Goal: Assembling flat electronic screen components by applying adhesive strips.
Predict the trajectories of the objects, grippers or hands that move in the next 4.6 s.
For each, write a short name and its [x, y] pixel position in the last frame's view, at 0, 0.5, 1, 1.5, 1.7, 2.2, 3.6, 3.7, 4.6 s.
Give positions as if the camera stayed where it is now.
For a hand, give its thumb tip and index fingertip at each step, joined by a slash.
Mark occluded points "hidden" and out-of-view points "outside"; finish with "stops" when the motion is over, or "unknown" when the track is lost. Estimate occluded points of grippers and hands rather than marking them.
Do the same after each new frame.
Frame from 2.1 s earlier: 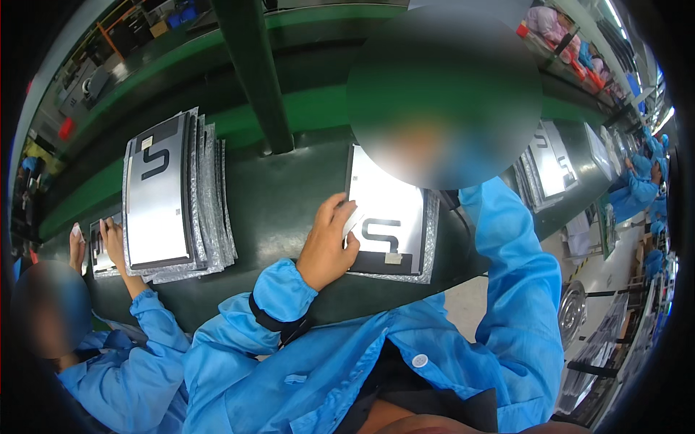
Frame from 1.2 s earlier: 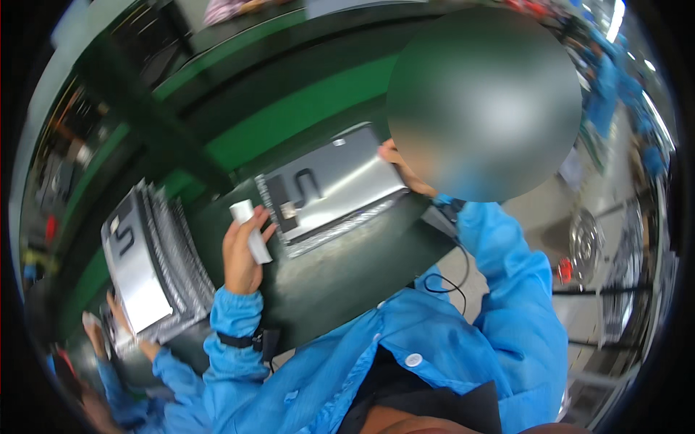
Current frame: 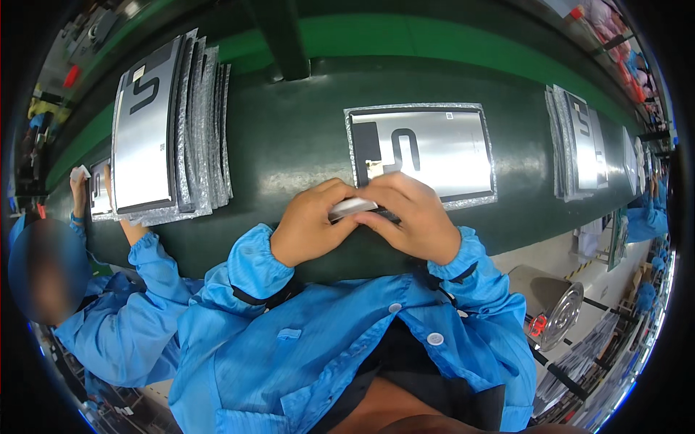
white backing paper with adhesive strips: [354, 207] [374, 207] [375, 212] [380, 195] [379, 197] [373, 201] [300, 146] stops
thin beige adhesive strip: hidden [375, 201] [376, 202] [378, 185] [380, 188] [375, 196] [387, 203] stops
left hand: [358, 214]/[358, 199] [357, 219]/[354, 200] [355, 207]/[351, 202] [360, 205]/[360, 188] [357, 201]/[356, 189] [358, 209]/[358, 199] [384, 252]/[383, 233] stops
right hand: [364, 223]/[362, 196] [401, 212]/[408, 201] [402, 213]/[409, 209] [410, 200]/[414, 197] [410, 197]/[417, 180] [376, 208]/[375, 190] [402, 205]/[408, 206] stops

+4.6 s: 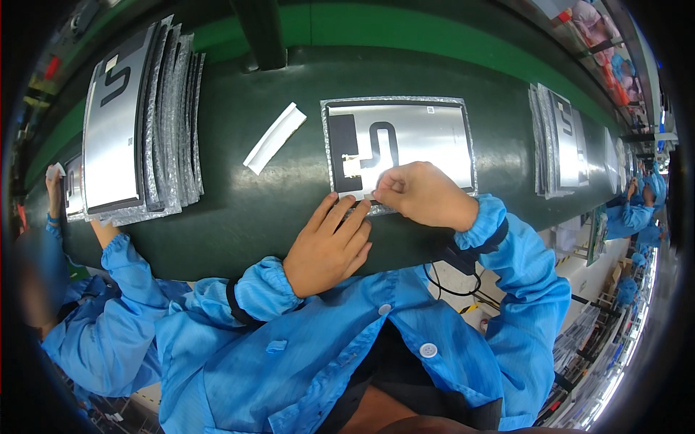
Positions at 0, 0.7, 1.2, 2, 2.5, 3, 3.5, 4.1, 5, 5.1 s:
thin beige adhesive strip: [364, 197] [364, 197] [361, 196] [388, 194] [387, 195] [387, 196] [388, 196] [387, 196] [396, 192] [397, 191]
right hand: [383, 199]/[387, 201] [382, 199]/[386, 200] [381, 198]/[397, 198] [422, 193]/[424, 188] [422, 195]/[425, 191] [422, 194]/[425, 192] [422, 193]/[424, 191] [421, 193]/[424, 191] [377, 239]/[390, 193] [340, 276]/[344, 213]

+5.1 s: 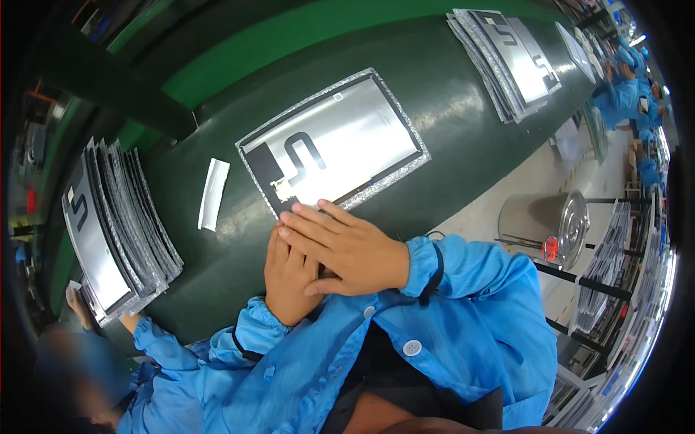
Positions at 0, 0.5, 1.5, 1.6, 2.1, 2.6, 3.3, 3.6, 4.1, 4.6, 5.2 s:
silver screen panel on bubble wrap: [333, 146] [325, 146] [332, 146] [341, 145] [358, 169] [337, 213] [190, 241] [99, 231] [102, 237] [92, 236] [92, 236]
thin beige adhesive strip: [343, 190] [338, 191] [338, 192] [343, 196] [331, 225] [279, 226] [134, 255] [65, 246] [74, 246] [69, 243] [69, 243]
left hand: [329, 262]/[319, 232] [331, 257]/[320, 228] [331, 259]/[324, 238] [331, 252]/[326, 233] [331, 272]/[348, 271] [293, 246]/[302, 223] [181, 329]/[146, 283] [97, 312]/[84, 297] [114, 292]/[107, 287] [120, 314]/[107, 316] [235, 219]/[212, 201]
right hand: [313, 292]/[290, 235] [412, 170]/[413, 137] [404, 101]/[400, 111] [410, 109]/[407, 116] [410, 152]/[391, 149] [472, 162]/[404, 174] [193, 186]/[178, 158] [83, 191]/[90, 175] [161, 292]/[131, 266] [234, 279]/[214, 260] [284, 190]/[297, 183]

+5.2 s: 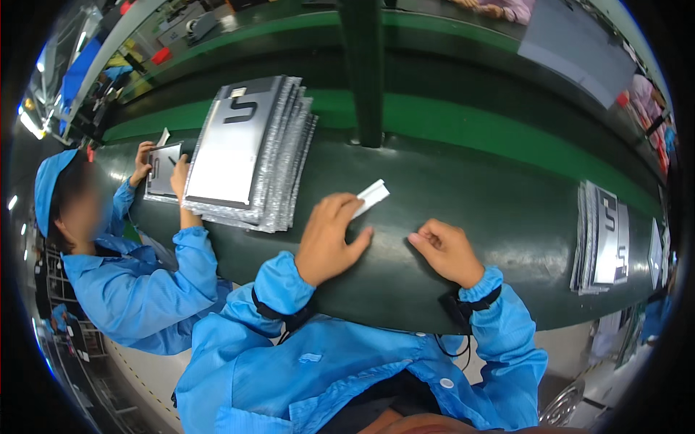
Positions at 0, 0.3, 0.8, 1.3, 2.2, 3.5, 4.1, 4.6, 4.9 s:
white backing paper with adhesive strips: [364, 202] [370, 197] [388, 239] [379, 245] [395, 243] [425, 246] [418, 258] [410, 256] [403, 252]
left hand: [367, 233]/[364, 209] [368, 208]/[363, 186] [376, 240]/[379, 234] [376, 263]/[385, 244] [390, 253]/[395, 252] [400, 262]/[407, 261] [391, 274]/[394, 273] [375, 271]/[376, 270] [363, 261]/[362, 257]
right hand: [414, 242]/[424, 244] [413, 248]/[423, 250] [398, 260]/[405, 234] [396, 255]/[400, 244] [407, 243]/[409, 249] [408, 262]/[408, 260] [413, 275]/[425, 275] [418, 271]/[421, 269] [414, 267]/[415, 265]

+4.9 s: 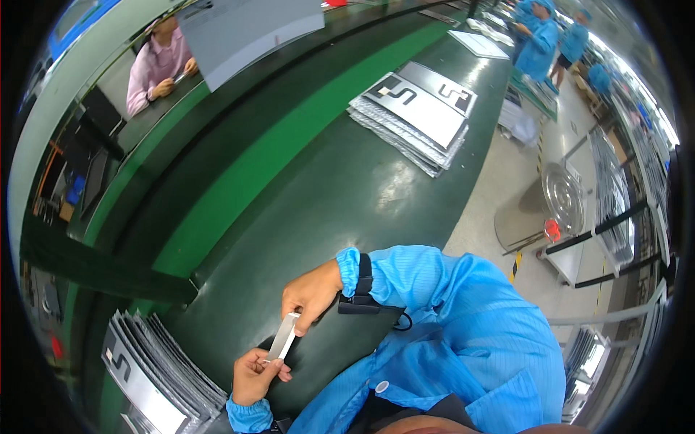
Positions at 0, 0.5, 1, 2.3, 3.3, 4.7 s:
white backing paper with adhesive strips: [282, 339] [272, 337] [229, 324] stops
left hand: [280, 364]/[276, 362] [264, 360]/[263, 359] [222, 344]/[225, 343] [277, 355]/[268, 372] [297, 346]/[285, 363] [299, 356]/[284, 373]
right hand: [300, 337]/[303, 331] [287, 330]/[306, 328] [275, 330]/[301, 326] [281, 329]/[303, 327] [299, 313]/[321, 309] [296, 329]/[319, 311]

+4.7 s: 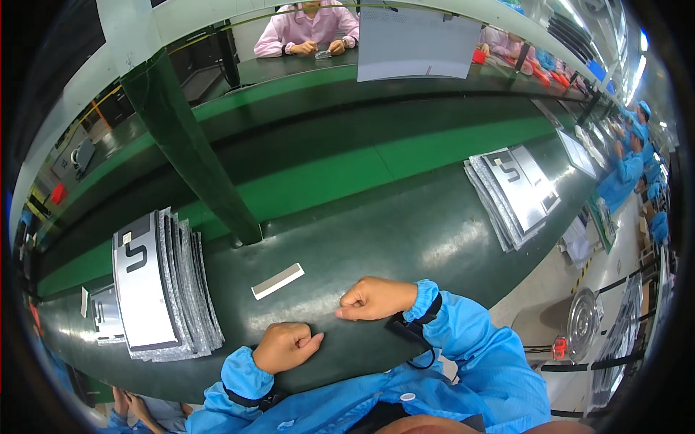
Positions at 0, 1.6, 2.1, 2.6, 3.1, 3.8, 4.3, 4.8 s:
left hand: [322, 343]/[298, 350] [309, 339]/[287, 348] [303, 334]/[283, 344] [322, 340]/[297, 348] [333, 333]/[309, 342] [337, 332]/[317, 337] [334, 335]/[313, 341] [330, 341]/[306, 347]
right hand: [339, 317]/[367, 313] [326, 302]/[346, 305] [323, 308]/[340, 306] [332, 309]/[351, 308] [345, 303]/[363, 301] [351, 295]/[371, 294] [349, 297]/[368, 295] [342, 307]/[365, 299]

